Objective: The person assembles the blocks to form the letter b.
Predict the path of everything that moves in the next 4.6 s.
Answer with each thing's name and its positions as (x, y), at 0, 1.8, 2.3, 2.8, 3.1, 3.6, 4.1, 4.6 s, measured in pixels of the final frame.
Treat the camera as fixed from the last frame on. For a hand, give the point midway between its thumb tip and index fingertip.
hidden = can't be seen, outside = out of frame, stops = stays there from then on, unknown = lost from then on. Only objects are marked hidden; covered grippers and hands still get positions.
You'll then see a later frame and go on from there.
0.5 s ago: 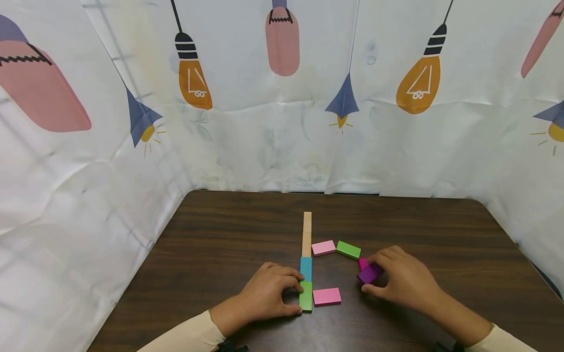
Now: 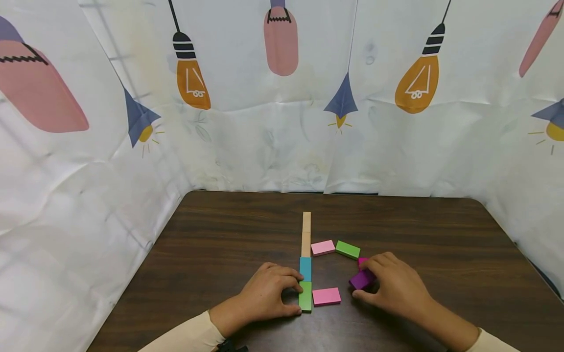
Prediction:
purple block: (361, 280) (352, 288) stops
right hand: (351, 285) (340, 295) (339, 297) (340, 298) (343, 300) (345, 298) (358, 279) (373, 274)

